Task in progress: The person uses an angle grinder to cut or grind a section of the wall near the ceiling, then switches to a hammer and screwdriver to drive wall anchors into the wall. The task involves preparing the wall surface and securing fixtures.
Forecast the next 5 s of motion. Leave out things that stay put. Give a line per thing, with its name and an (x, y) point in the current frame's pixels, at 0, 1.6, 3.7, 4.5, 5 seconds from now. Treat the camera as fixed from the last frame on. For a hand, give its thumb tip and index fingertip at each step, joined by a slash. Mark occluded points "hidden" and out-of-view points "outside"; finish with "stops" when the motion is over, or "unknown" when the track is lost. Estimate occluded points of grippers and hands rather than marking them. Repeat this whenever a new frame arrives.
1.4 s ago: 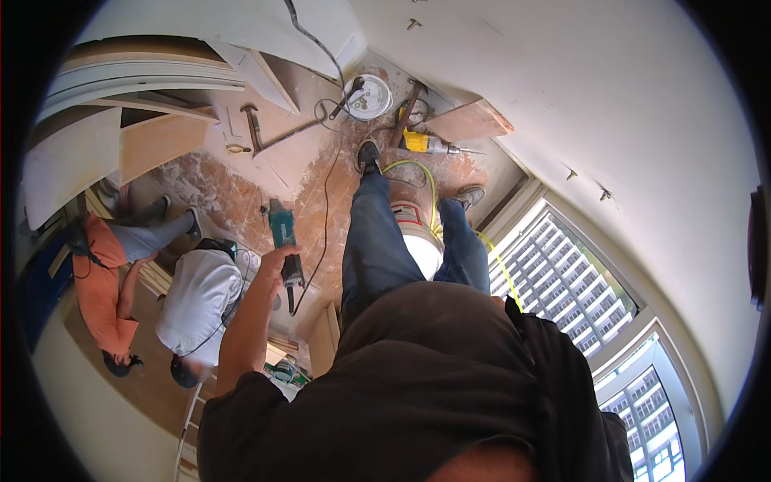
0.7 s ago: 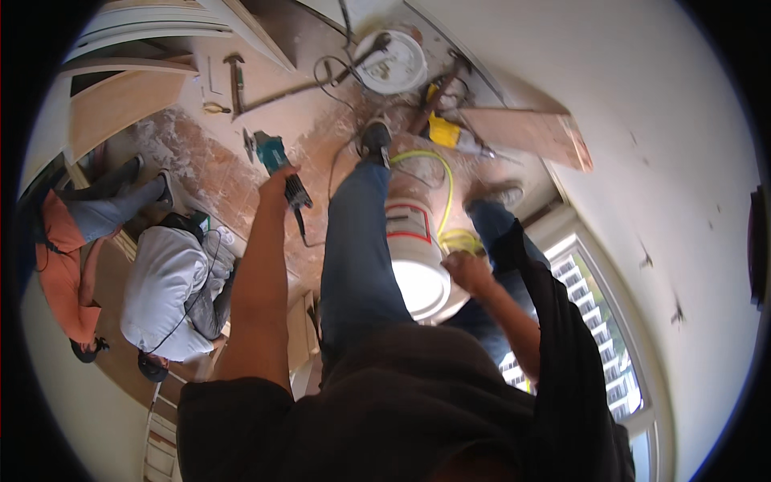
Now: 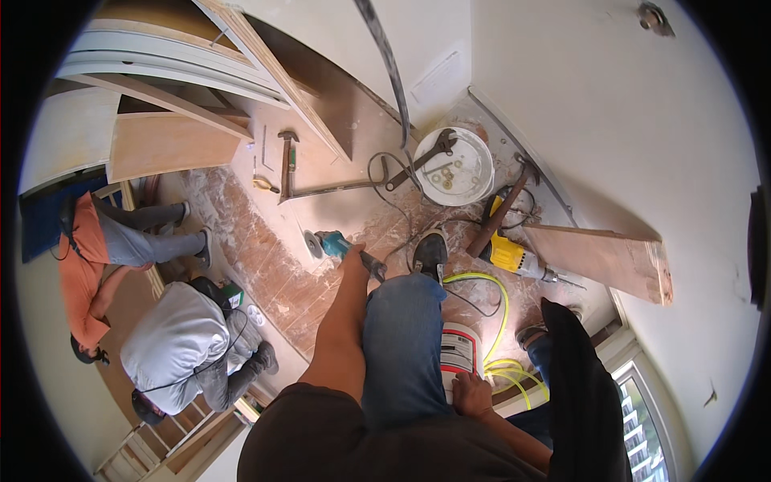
teal angle grinder: (342, 249) (349, 228) stops
green-handled screwdriver: (293, 158) (293, 158) (536, 412) (553, 311) (686, 140)
large claw hammer with dark wooden handle: (504, 206) (504, 206) (505, 205) (554, 243) outside
left hand: (361, 243)/(357, 248) (301, 196)/(296, 191) (486, 224)/(480, 211) (540, 271)/(530, 266) (589, 474)/(592, 468)
right hand: (454, 383)/(458, 378) (440, 14)/outside (574, 428)/(583, 429) (589, 429)/(608, 424) unknown

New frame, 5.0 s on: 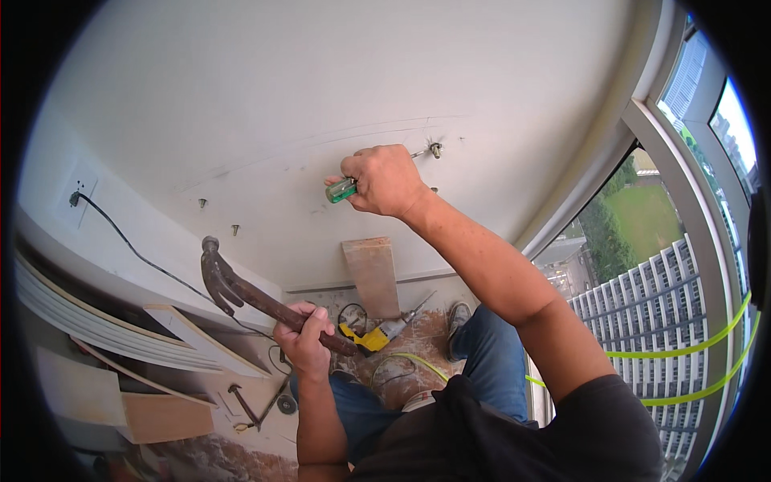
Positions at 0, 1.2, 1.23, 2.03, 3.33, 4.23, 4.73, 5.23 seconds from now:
green-handled screwdriver: (348, 187) (338, 153) (338, 151) (342, 145) (342, 139) (344, 126) (334, 123) (334, 121)
large claw hammer with dark wooden handle: (270, 305) (277, 273) (275, 272) (272, 266) (227, 232) (200, 248) (270, 214) (208, 174)
left hand: (319, 312)/(314, 310) (325, 292)/(308, 272) (323, 290)/(305, 268) (288, 274)/(294, 254) (245, 218)/(261, 222) (199, 243)/(225, 232) (291, 214)/(288, 229) (238, 168)/(242, 189)
right hand: (342, 186)/(362, 183) (343, 154)/(359, 150) (343, 151)/(360, 148) (350, 146)/(363, 144) (352, 143)/(364, 141) (357, 125)/(370, 127) (358, 117)/(373, 122) (362, 117)/(376, 123)

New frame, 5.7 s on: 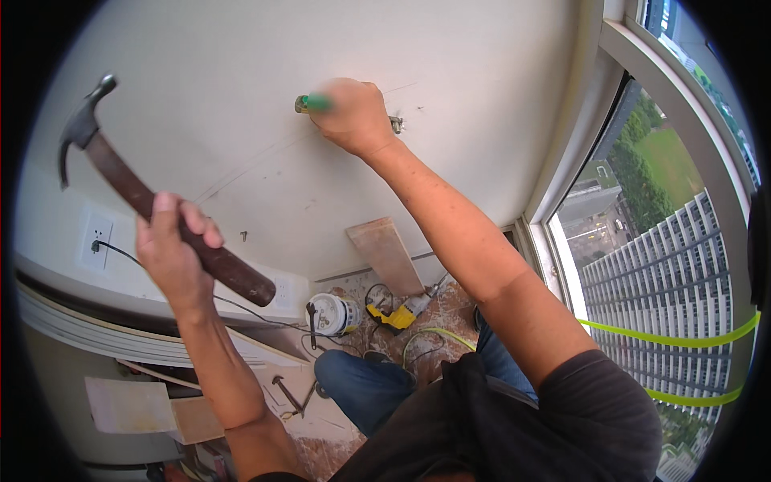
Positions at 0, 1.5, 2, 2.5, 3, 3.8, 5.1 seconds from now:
green-handled screwdriver: (319, 105) (309, 104) (317, 107) (453, 145) (375, 226) (389, 201) (470, 140)
large claw hammer with dark wooden handle: (154, 207) (241, 200) (191, 192) (278, 275) (375, 296) (360, 293) (370, 299)
left hand: (176, 190)/(188, 202) (255, 194)/(261, 210) (186, 171)/(208, 179) (290, 278)/(299, 279) (382, 290)/(381, 295) (366, 286)/(368, 289) (376, 291)/(375, 294)
right hand: (316, 108)/(331, 109) (309, 109)/(327, 112) (316, 109)/(332, 112) (423, 136)/(425, 150) (364, 226)/(369, 218) (365, 189)/(399, 165) (454, 141)/(477, 129)

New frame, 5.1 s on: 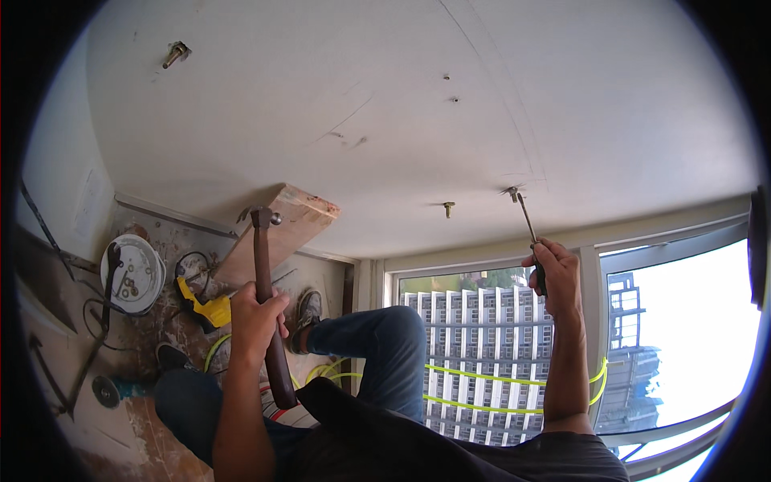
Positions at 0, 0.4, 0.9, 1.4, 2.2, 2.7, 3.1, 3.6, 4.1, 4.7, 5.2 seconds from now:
green-handled screwdriver: (535, 247) (533, 247) (539, 247) (540, 246) (548, 220) (536, 215) (526, 221) (526, 225) (525, 229) (532, 227) (546, 203)
large claw hammer with dark wooden handle: (266, 301) (266, 302) (266, 303) (266, 302) (253, 315) (557, 286) (626, 270) (612, 285) (625, 264) (620, 282) (628, 232)
left hand: (284, 295)/(276, 298) (285, 297)/(277, 300) (285, 297)/(276, 299) (284, 297)/(277, 298) (269, 315)/(261, 307) (539, 333)/(531, 283) (621, 279)/(628, 260) (601, 296)/(607, 288) (607, 275)/(616, 268) (611, 288)/(623, 281) (619, 239)/(629, 225)
right hand: (539, 245)/(532, 239) (538, 246)/(531, 234) (545, 237)/(533, 227) (544, 234)/(533, 225) (571, 230)/(557, 210) (553, 203)/(537, 212) (539, 211)/(528, 211) (535, 215)/(527, 212) (539, 210)/(524, 213) (544, 207)/(530, 210) (555, 190)/(539, 199)

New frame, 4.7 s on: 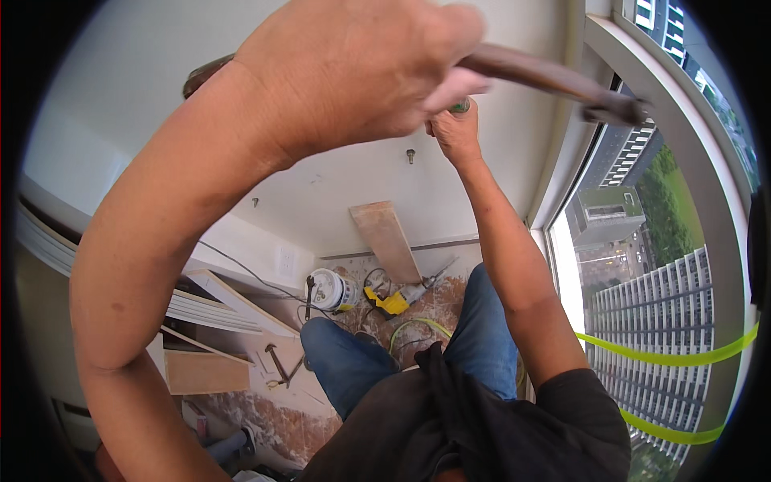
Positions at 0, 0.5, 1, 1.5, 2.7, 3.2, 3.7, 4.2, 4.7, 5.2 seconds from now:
green-handled screwdriver: (458, 107) (426, 82) (408, 69) (391, 61) (380, 64) (376, 66) (370, 68) (350, 90) (350, 178) (349, 151)
large claw hammer with dark wooden handle: (434, 57) (335, 50) (275, 28) (198, 97) (215, 123) (264, 86) (230, 149) (227, 183) (313, 247) (315, 241)
left hand: (446, 81)/(418, 54) (366, 50)/(338, 40) (317, 18)/(274, 23) outside/(237, 21) (229, 82)/(227, 83) (255, 111)/(250, 110) (244, 116)/(237, 124) (236, 158)/(236, 167) (332, 238)/(329, 244) (329, 236)/(327, 235)
right hand: (418, 91)/(418, 107) (395, 77)/(406, 95) (378, 72)/(393, 87) (365, 69)/(383, 82) (355, 74)/(374, 85) (351, 77)/(370, 86) (351, 81)/(373, 89) (346, 105)/(366, 103) (337, 181)/(349, 177) (335, 153)/(349, 150)

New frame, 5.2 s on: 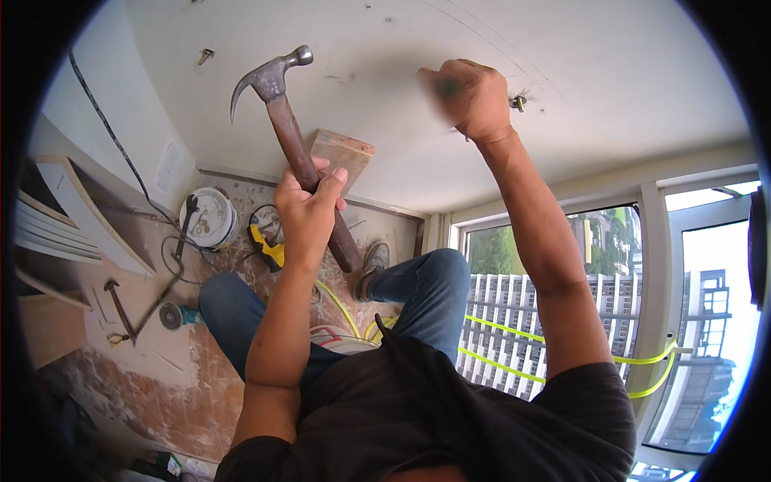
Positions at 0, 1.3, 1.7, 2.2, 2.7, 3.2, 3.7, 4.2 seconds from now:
green-handled screwdriver: (449, 89) (494, 67) (485, 60) (455, 182) (482, 194) (498, 195) (504, 163) (559, 144)
large claw hammer with dark wooden handle: (302, 166) (374, 127) (343, 124) (303, 200) (258, 326) (246, 334) (249, 334) (254, 337)
left hand: (341, 171)/(327, 165) (403, 152)/(390, 152) (386, 141)/(371, 139) (334, 215)/(321, 212) (277, 329)/(269, 329) (263, 333)/(254, 334) (267, 332)/(257, 331) (272, 331)/(263, 331)
right hand: (424, 75)/(451, 89) (478, 45)/(492, 71) (474, 43)/(487, 69) (439, 160)/(460, 176) (487, 167)/(473, 180) (513, 188)/(500, 190) (520, 147)/(507, 149) (585, 141)/(580, 137)

